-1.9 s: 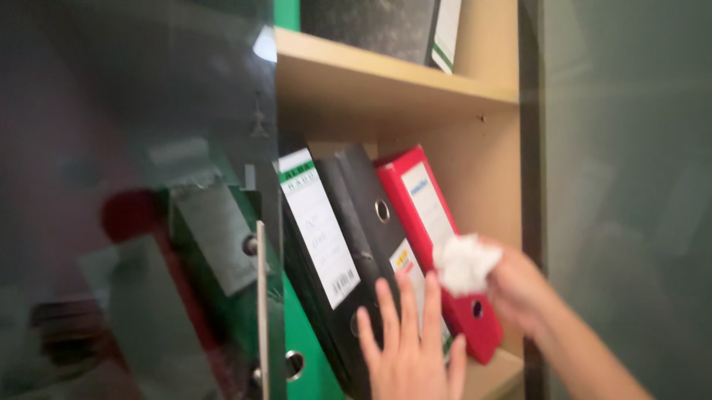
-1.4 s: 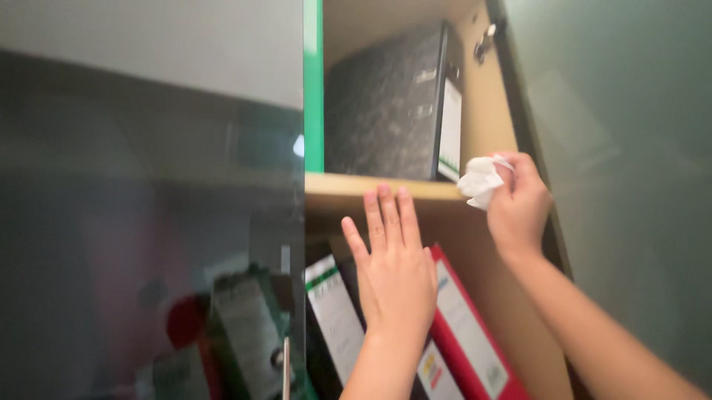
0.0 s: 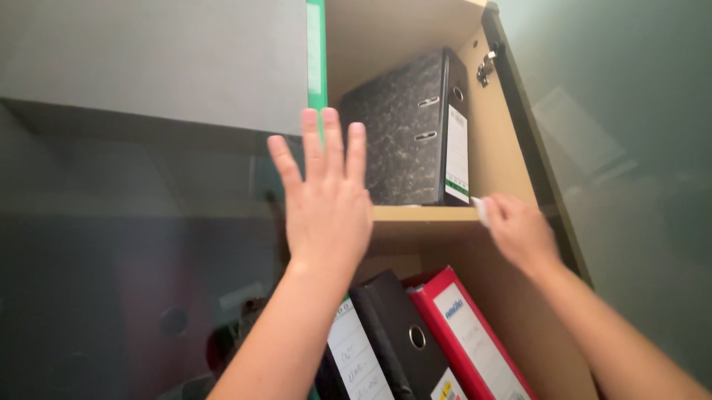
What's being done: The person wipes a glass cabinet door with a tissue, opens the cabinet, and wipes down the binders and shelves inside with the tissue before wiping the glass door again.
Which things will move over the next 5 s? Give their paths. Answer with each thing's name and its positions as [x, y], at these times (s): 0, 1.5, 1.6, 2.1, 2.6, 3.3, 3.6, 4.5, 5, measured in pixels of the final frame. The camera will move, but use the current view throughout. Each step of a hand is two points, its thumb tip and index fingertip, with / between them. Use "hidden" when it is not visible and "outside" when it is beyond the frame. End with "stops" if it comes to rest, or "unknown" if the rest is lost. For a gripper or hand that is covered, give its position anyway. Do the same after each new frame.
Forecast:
crumpled white tissue: [481, 210] [391, 203] [428, 205] [458, 202] [487, 199] [362, 203] [469, 204] [399, 207] [371, 212]
left hand: [357, 187]/[354, 124] [341, 185]/[314, 137] [341, 184]/[315, 137] [341, 186]/[316, 141] [341, 187]/[317, 141] [340, 185]/[315, 138] [339, 186]/[314, 138] [331, 186]/[311, 138] [333, 188]/[315, 142]
right hand: [490, 201]/[487, 203] [402, 201]/[393, 206] [435, 202]/[425, 204] [462, 192]/[467, 208] [496, 178]/[502, 201] [370, 194]/[376, 210] [468, 192]/[474, 211] [395, 195]/[398, 207] [375, 203]/[381, 213]

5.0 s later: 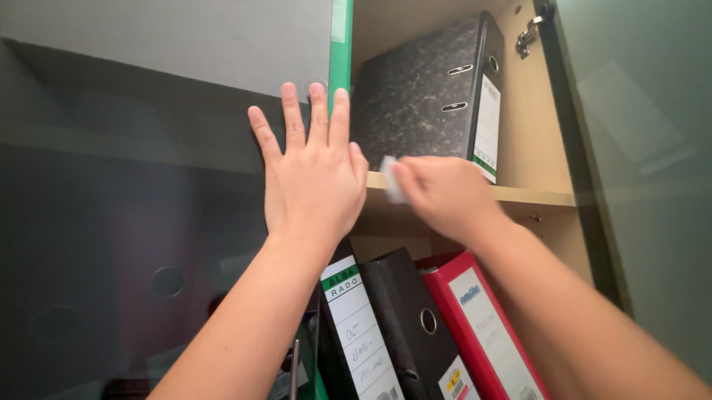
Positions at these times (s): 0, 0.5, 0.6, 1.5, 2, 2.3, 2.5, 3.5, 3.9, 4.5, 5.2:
crumpled white tissue: [392, 179] [516, 185] [518, 185] [374, 199] [371, 202] [395, 191] [443, 194] [452, 187] [472, 192] [499, 199] [368, 180]
right hand: [397, 168]/[402, 181] [535, 173]/[540, 195] [534, 174]/[540, 194] [369, 166]/[367, 167] [361, 164]/[362, 164] [395, 170]/[393, 172] [444, 175]/[440, 180] [456, 167]/[452, 173] [361, 164]/[356, 165] [495, 188]/[489, 181] [359, 179]/[360, 174]

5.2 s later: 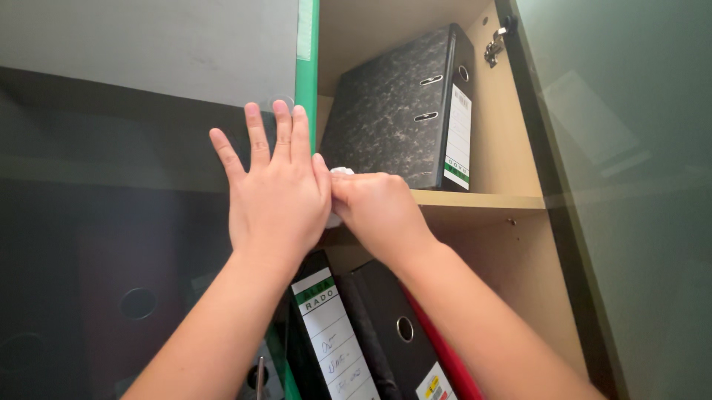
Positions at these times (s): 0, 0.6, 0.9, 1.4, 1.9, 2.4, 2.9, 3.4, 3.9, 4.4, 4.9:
crumpled white tissue: [337, 194] [460, 202] [503, 200] [492, 195] [376, 206] [350, 194] [471, 198] [461, 205] [491, 258] [512, 304] [651, 251]
left hand: [320, 161]/[295, 108] [322, 162]/[296, 109] [323, 164]/[300, 108] [327, 167]/[307, 111] [324, 165]/[304, 108] [323, 164]/[302, 107] [347, 187]/[344, 129] [428, 210]/[415, 153] [433, 234]/[421, 218] [498, 286]/[511, 285] [643, 263]/[632, 228]
right hand: [328, 194]/[329, 189] [457, 201]/[454, 187] [503, 190]/[506, 185] [493, 179]/[496, 181] [376, 185]/[381, 185] [352, 196]/[345, 180] [476, 198]/[469, 187] [470, 193]/[462, 186] [504, 236]/[480, 235] [508, 278]/[496, 276] [693, 239]/[679, 226]

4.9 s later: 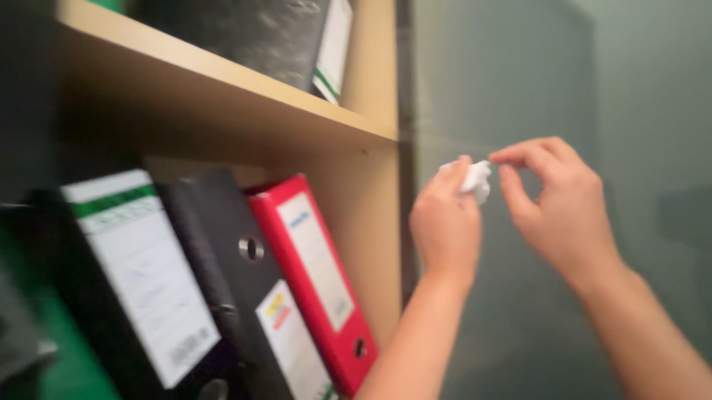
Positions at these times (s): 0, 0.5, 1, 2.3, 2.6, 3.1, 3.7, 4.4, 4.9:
crumpled white tissue: [472, 179] [468, 185] [544, 172] [475, 103] [636, 152] [543, 165] [447, 182] [447, 240] [435, 248]
left hand: [465, 188]/[464, 159] [493, 207]/[472, 173] [572, 204]/[558, 161] [504, 119]/[492, 86] [640, 195]/[658, 144] [557, 205]/[556, 159] [477, 206]/[462, 174] [479, 270]/[461, 237] [465, 277]/[446, 244]
right hand: [505, 168]/[500, 157] outside outside outside outside outside outside outside outside/[681, 337]

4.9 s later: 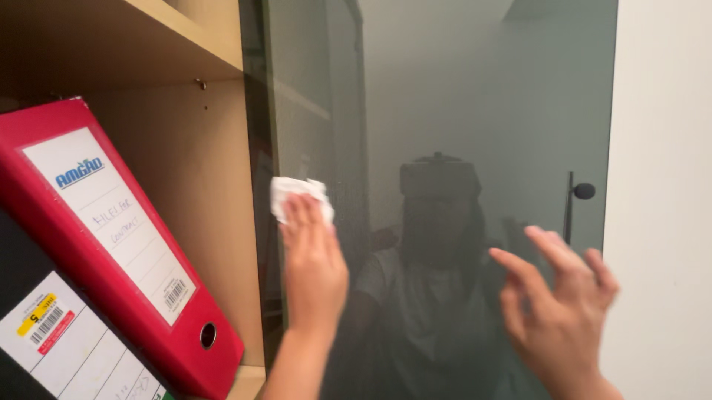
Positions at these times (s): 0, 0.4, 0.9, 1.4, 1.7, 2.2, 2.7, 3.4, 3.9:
crumpled white tissue: [300, 200] [426, 247] [392, 179] [518, 261] [324, 228] [554, 338] [353, 290] [368, 352] [312, 269]
left hand: [333, 228]/[313, 195] [435, 293]/[422, 253] [424, 214]/[400, 177] [508, 323]/[517, 274] [355, 270]/[338, 234] [550, 394]/[548, 346] [378, 337]/[371, 301] [386, 399]/[375, 363] [359, 321]/[305, 275]
right hand: [515, 280]/[500, 253] [590, 289]/[607, 256] [609, 296]/[602, 261] [612, 284]/[602, 259] [614, 281]/[598, 265] [606, 285]/[596, 268] [598, 300]/[604, 269] [470, 352]/[459, 328] [343, 313]/[329, 282]

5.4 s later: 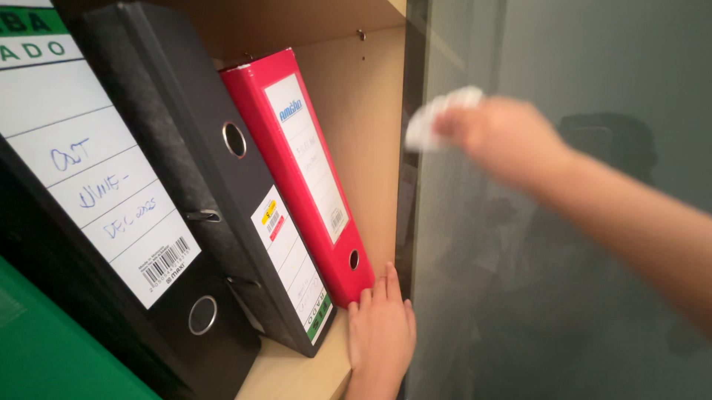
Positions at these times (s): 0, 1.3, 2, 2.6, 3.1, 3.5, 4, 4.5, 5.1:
crumpled white tissue: [441, 119] [467, 136] [533, 50] [583, 121] [586, 227] [706, 165] outside outside outside
left hand: [406, 305]/[384, 260] [408, 298]/[385, 253] [404, 246]/[393, 212] [408, 251]/[397, 213] [411, 250]/[401, 212] [415, 250]/[402, 213] stops
right hand: [456, 138]/[440, 128] [485, 160]/[466, 148] [576, 83]/[527, 74] [631, 152]/[580, 138] [638, 265]/[589, 233] outside/[691, 189] outside outside outside

